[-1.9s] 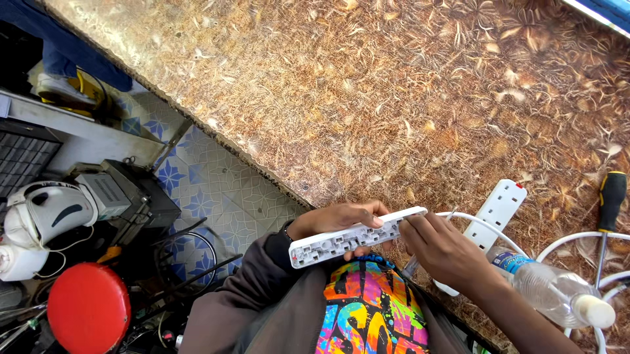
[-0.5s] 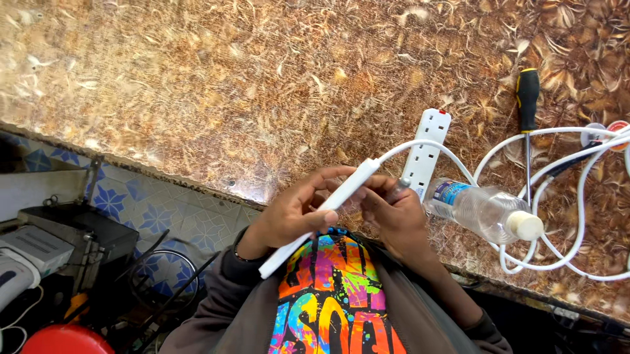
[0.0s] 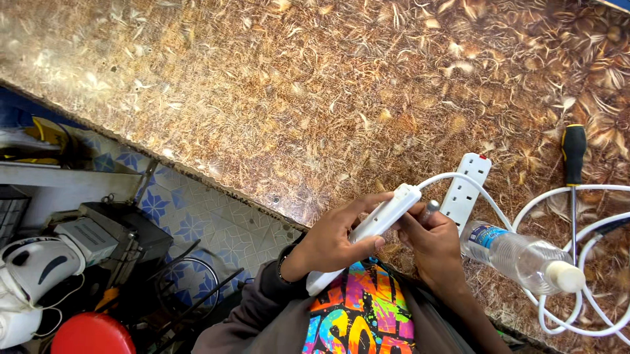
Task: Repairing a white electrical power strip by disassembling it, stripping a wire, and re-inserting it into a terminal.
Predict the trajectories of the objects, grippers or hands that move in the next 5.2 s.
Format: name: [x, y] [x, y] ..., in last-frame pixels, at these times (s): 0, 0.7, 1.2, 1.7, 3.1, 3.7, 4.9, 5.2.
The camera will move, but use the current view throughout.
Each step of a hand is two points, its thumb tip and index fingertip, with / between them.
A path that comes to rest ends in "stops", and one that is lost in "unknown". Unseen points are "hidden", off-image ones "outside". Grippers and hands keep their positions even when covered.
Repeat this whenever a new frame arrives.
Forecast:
clear-handled tester screwdriver: [425, 213] [421, 205] [425, 199] [471, 225] [463, 249] [463, 248] [463, 245] [467, 234]
left hand: [380, 243]/[391, 198] [388, 240]/[396, 190] [396, 240]/[405, 194] [370, 212]/[399, 204] [373, 216]/[406, 206] [371, 215]/[404, 203] [378, 223]/[400, 202] [374, 226]/[399, 211]
right hand: [398, 215]/[396, 214] [399, 212]/[396, 210] [401, 208]/[396, 203] [443, 212]/[423, 211] [440, 240]/[433, 230] [442, 239]/[438, 230] [441, 235]/[449, 231] [444, 228]/[447, 225]

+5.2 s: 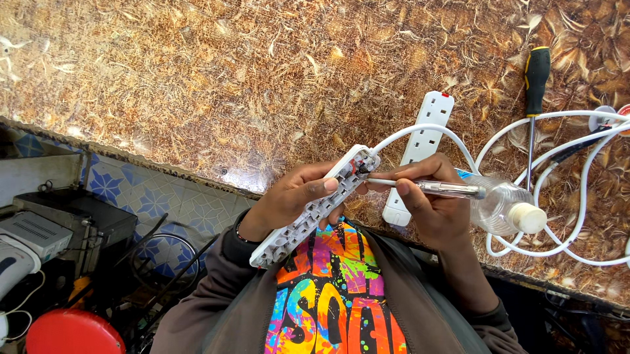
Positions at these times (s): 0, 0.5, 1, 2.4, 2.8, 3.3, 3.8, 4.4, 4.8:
clear-handled tester screwdriver: [428, 187] [431, 206] [422, 216] [425, 206] [414, 216] [406, 228] [384, 229] [372, 229] [372, 230]
left hand: [330, 190]/[357, 169] [331, 184]/[362, 165] [331, 187]/[362, 162] [325, 181]/[358, 162] [326, 179]/[358, 162] [323, 178]/[357, 162] [322, 178]/[356, 162] [324, 169]/[343, 180] [326, 171]/[348, 178]
right hand: [404, 184]/[407, 179] [397, 202]/[404, 191] [386, 208]/[395, 199] [400, 202]/[405, 196] [375, 205]/[383, 198] [372, 216]/[375, 211] [358, 215]/[353, 209] [347, 203]/[348, 187] [350, 205]/[349, 190]

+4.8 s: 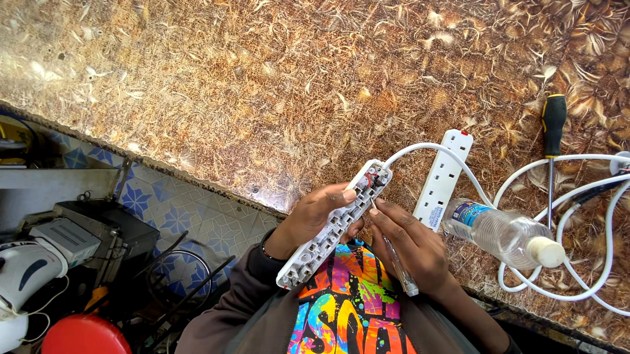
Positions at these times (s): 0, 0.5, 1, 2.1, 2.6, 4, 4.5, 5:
opened white power strip base with cord: [335, 224] [337, 223] [341, 221] [343, 219] [341, 219] [346, 226] stops
clear-handled tester screwdriver: [393, 252] [393, 255] [397, 255] [414, 254] [405, 257] [443, 253] [420, 253] [414, 256]
left hand: [353, 193]/[372, 202] [353, 197]/[375, 201] [355, 197]/[378, 195] [356, 204]/[382, 201] [354, 204]/[380, 198] [362, 211]/[386, 194] [363, 210]/[382, 187] [364, 208]/[382, 183]
right hand: [372, 227]/[373, 212] [368, 222]/[366, 212] [375, 225]/[373, 213] [387, 233]/[386, 223] [384, 229]/[381, 219] [424, 246]/[423, 222] [388, 233]/[392, 225] [391, 233]/[385, 226]

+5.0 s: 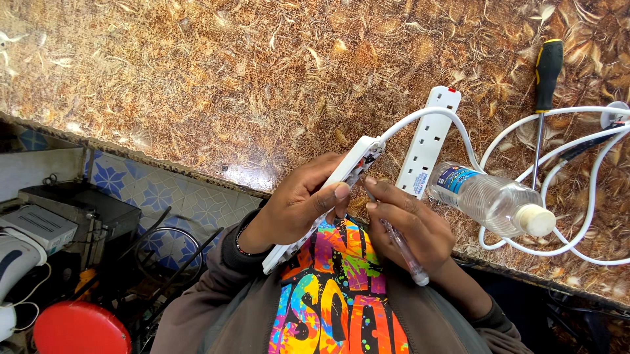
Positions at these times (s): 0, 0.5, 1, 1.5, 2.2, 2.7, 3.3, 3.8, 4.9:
opened white power strip base with cord: [324, 205] [323, 208] [321, 206] [319, 205] [327, 204] [338, 205] [334, 202] [334, 201] [317, 181]
clear-handled tester screwdriver: [397, 237] [410, 237] [417, 225] [417, 207] [412, 183] [406, 169] [406, 169] [408, 170] [417, 167]
left hand: [341, 186]/[361, 155] [335, 193]/[361, 167] [331, 193]/[359, 165] [331, 192]/[361, 166] [351, 195]/[361, 144] [362, 204]/[366, 142] [359, 194]/[364, 140] [358, 194]/[363, 138] [328, 151]/[342, 142]
right hand: [371, 211]/[364, 207] [378, 214]/[383, 211] [379, 208]/[387, 201] [384, 206]/[383, 196] [368, 182]/[366, 173] [363, 175]/[363, 175] [367, 173]/[360, 170] [359, 172]/[360, 169] [381, 190]/[371, 186]

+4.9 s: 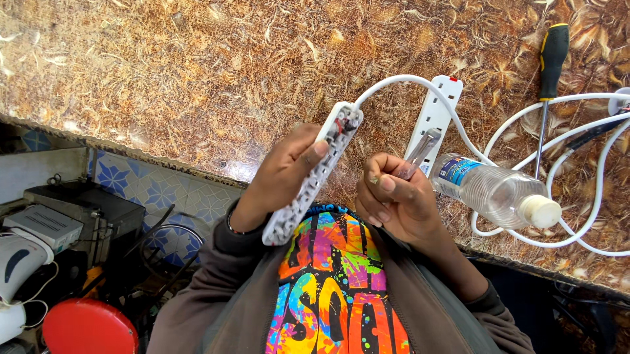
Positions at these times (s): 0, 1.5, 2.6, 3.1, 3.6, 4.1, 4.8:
opened white power strip base with cord: [313, 174] [292, 146] stops
clear-handled tester screwdriver: [415, 157] [415, 248] [421, 256] [416, 258] [421, 260] [422, 259] [424, 214]
small brass terminal piece: [374, 178] hidden hidden hidden hidden hidden [364, 203]
left hand: [324, 143]/[339, 133] [345, 205]/[349, 188] [343, 211]/[351, 204] [346, 214]/[350, 203] [346, 213]/[352, 206] [351, 215]/[357, 204] [357, 211]/[357, 191]
right hand: [379, 182]/[369, 178] [383, 243]/[386, 226] [392, 248]/[387, 232] [384, 244]/[383, 231] [390, 242]/[384, 231] [389, 242]/[388, 231] [369, 213]/[395, 206]

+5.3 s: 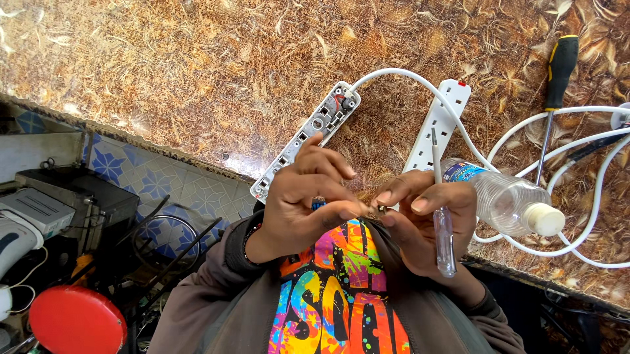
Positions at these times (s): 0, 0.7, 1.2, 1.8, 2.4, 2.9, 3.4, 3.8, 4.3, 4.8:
clear-handled tester screwdriver: [441, 208] [425, 234] [443, 241] [438, 238] [425, 253] [415, 249] [416, 252] [415, 255] [430, 258] [432, 287]
small brass terminal piece: [378, 208] [367, 201] [377, 219] [369, 217] [360, 216] [355, 216] [355, 214] [356, 219] [362, 229] [365, 227]
left hand: [361, 211]/[360, 203] [366, 206]/[374, 188] [359, 215]/[373, 209] [351, 213]/[360, 203] [348, 213]/[364, 207] [349, 220]/[365, 206] [349, 219]/[361, 209] [349, 223]/[358, 213] [352, 231]/[364, 220] [351, 224]/[365, 218]
right hand: [384, 215]/[422, 210] [370, 212]/[384, 224] [390, 227]/[409, 235] [467, 257]/[406, 208] [418, 259]/[403, 233] [399, 252]/[387, 232] [406, 259]/[390, 233] [404, 260]/[390, 229] [394, 257]/[398, 240] [389, 282]/[399, 251]

